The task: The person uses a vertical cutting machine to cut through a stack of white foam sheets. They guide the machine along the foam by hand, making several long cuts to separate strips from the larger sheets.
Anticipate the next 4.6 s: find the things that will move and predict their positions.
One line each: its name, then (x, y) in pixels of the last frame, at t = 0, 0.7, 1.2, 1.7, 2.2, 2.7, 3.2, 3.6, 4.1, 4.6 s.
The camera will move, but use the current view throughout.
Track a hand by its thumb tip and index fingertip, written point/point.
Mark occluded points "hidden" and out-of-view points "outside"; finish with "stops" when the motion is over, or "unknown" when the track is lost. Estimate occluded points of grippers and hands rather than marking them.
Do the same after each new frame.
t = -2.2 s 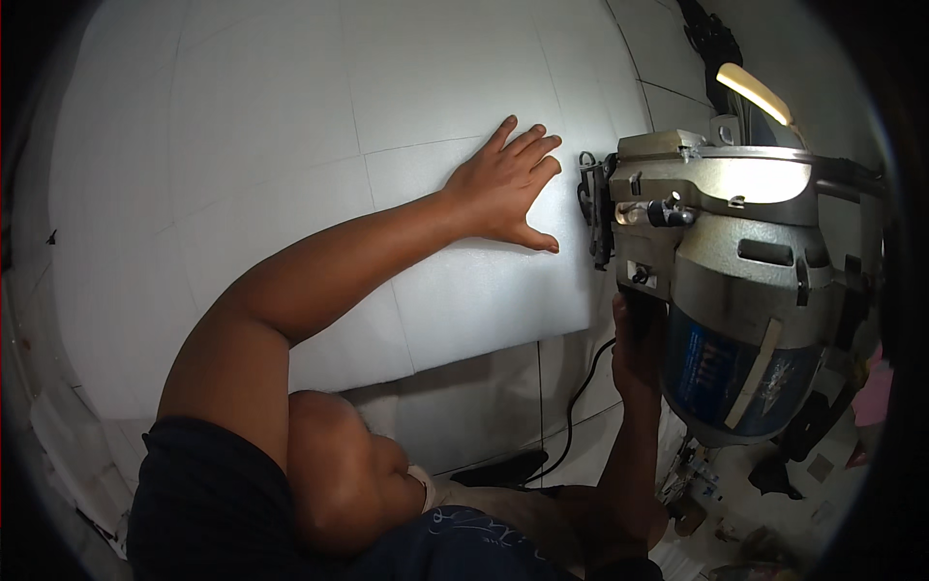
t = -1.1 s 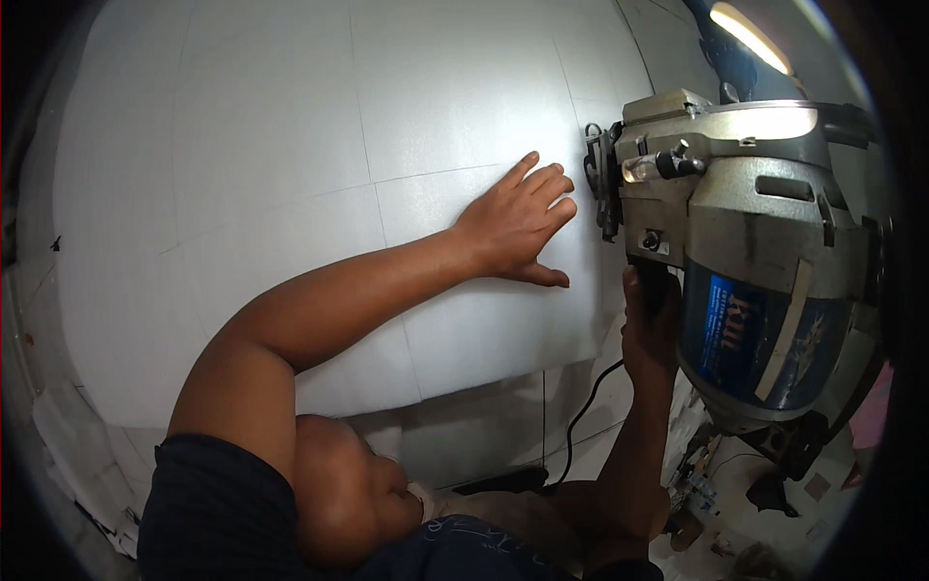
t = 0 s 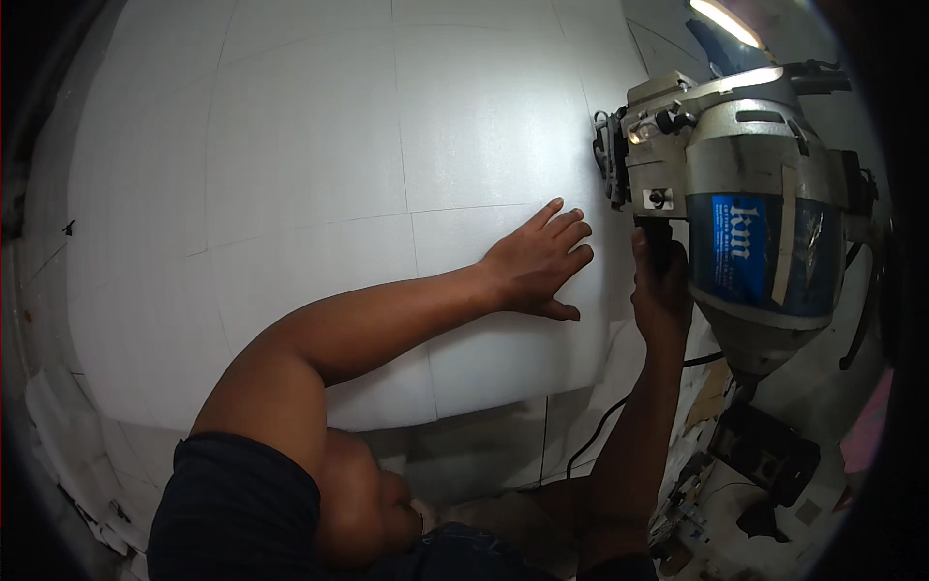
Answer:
vertical cutting machine: (733, 189) (722, 172) (716, 320) (692, 454) (725, 376) (703, 328) (706, 283) (721, 294) (724, 276) (706, 210)
left hand: (575, 312)/(578, 252) (571, 291)/(573, 261) (546, 249)/(554, 232) (548, 245)/(560, 228) (519, 228)/(530, 210) (509, 260)/(513, 218) (498, 256)/(507, 211) (518, 323)/(519, 276) (527, 335)/(527, 296) (567, 303)/(540, 266)
right hand: (637, 234)/(649, 248) (624, 245)/(648, 246) (619, 384)/(627, 366) (621, 476)/(637, 464) (679, 399)/(688, 395) (689, 361)/(688, 356) (684, 315)/(687, 311) (670, 330)/(683, 322) (674, 315)/(692, 299) (681, 271)/(691, 243)

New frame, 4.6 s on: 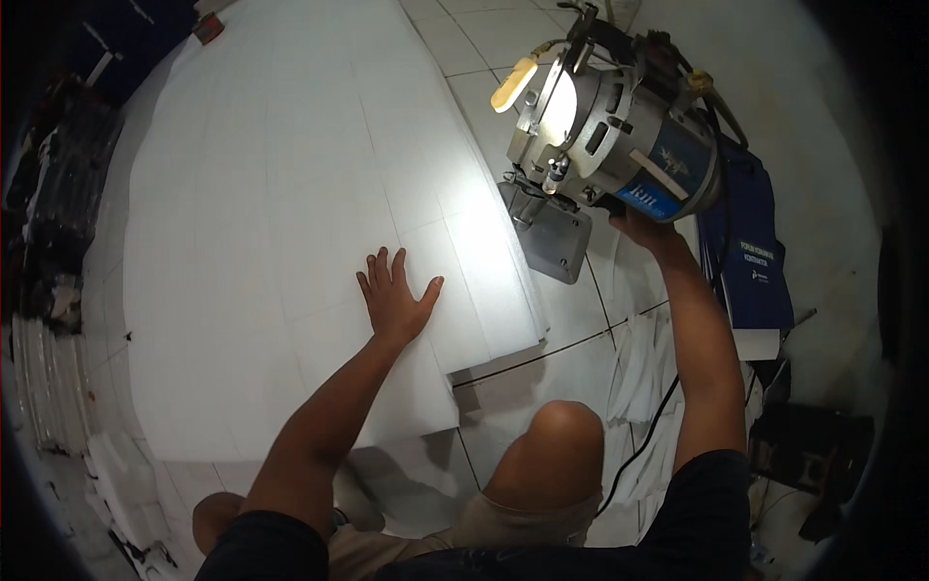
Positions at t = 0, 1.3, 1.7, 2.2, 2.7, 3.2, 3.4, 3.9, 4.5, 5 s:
vertical cutting machine: (617, 138) (602, 116) (610, 116) (599, 113) (582, 120) (574, 119) (585, 117) (590, 115) (552, 111) (554, 111)
left hand: (433, 282)/(398, 253) (449, 293)/(415, 257) unknown
right hand: (612, 220)/(617, 184) (592, 171)/(583, 149) (603, 169)/(590, 148) (596, 176)/(584, 148) (576, 181)/(566, 152) (574, 187)/(564, 165) (577, 186)/(567, 162) (591, 186)/(581, 168) (562, 186)/(553, 179) (566, 193)/(563, 171)

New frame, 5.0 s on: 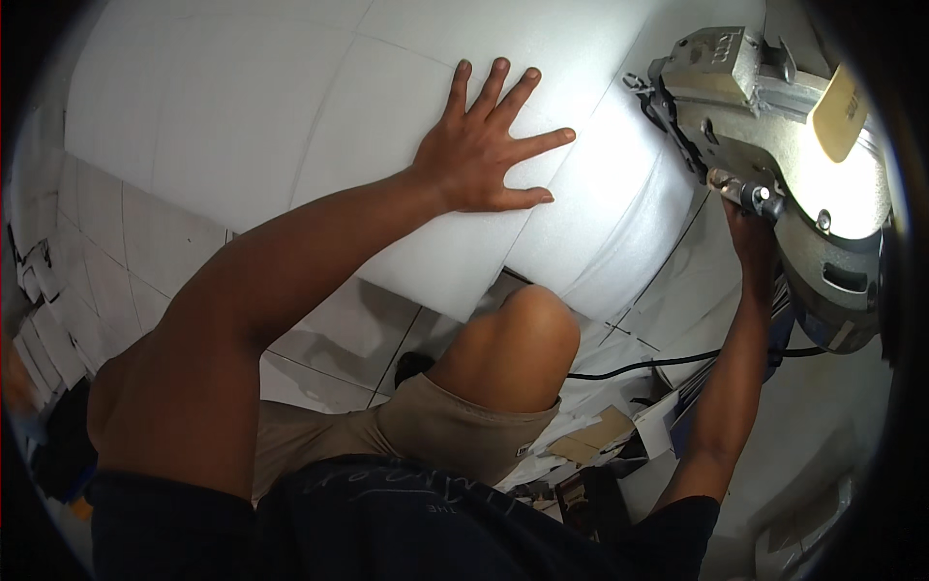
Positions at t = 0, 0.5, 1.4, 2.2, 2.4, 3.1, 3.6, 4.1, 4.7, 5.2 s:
vertical cutting machine: (798, 167) (798, 176) (784, 153) (773, 123) (778, 123) (779, 124) (772, 85) stops
cut white foam block: (633, 244) (633, 244) (633, 244) (633, 244) (633, 244) (633, 244) (633, 244) (627, 246) (617, 250) (613, 233)
right hand: (718, 192)/(735, 178) (720, 185)/(733, 189) (718, 185)/(730, 176) (710, 150)/(728, 128) (707, 149)/(725, 126) (713, 152)/(724, 132) (654, 289)/(686, 282) (612, 265)/(595, 233) (632, 287)/(604, 238) (632, 274)/(596, 231)

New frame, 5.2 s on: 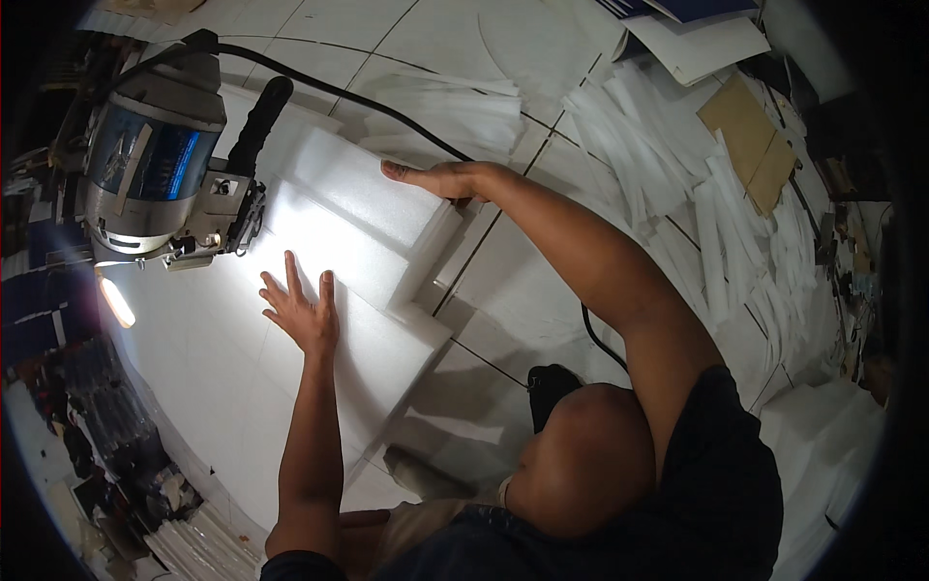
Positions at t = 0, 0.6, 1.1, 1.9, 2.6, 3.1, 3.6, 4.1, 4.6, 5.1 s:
cut white foam block: (370, 189) (354, 199) (362, 201) (422, 240) (824, 376) (814, 343) (806, 368) (815, 370) (809, 390) hidden
left hand: (330, 273)/(287, 254) (307, 281)/(263, 261) (361, 290)/(323, 262) (375, 298)/(338, 259) (379, 282)/(349, 245) unknown
right hand: (381, 175)/(410, 177) (364, 204)/(380, 188) (364, 208)/(362, 207) (484, 287)/(470, 240) (813, 373)/(812, 367) (811, 348)/(801, 340) (805, 382)/(794, 374) (781, 324)/(793, 314) (774, 367)/(780, 367) (631, 280)/(630, 251)

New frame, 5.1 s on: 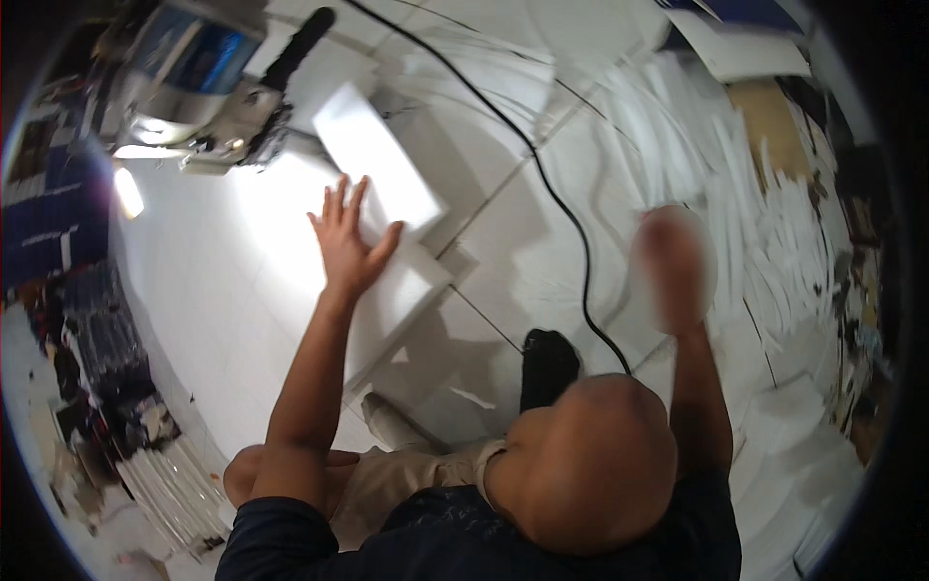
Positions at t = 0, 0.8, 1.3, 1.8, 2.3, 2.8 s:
cut white foam block: (377, 160) (366, 162) (502, 137) (823, 354) (802, 354) (809, 352)
left hand: (395, 226)/(364, 181) (381, 222)/(355, 185) (322, 226)/(296, 200) unknown
right hand: (636, 246)/(638, 217) (401, 199)/(402, 177) (599, 286)/(573, 204) (817, 362)/(811, 351) (799, 358)/(790, 360) (779, 327)/(795, 324)

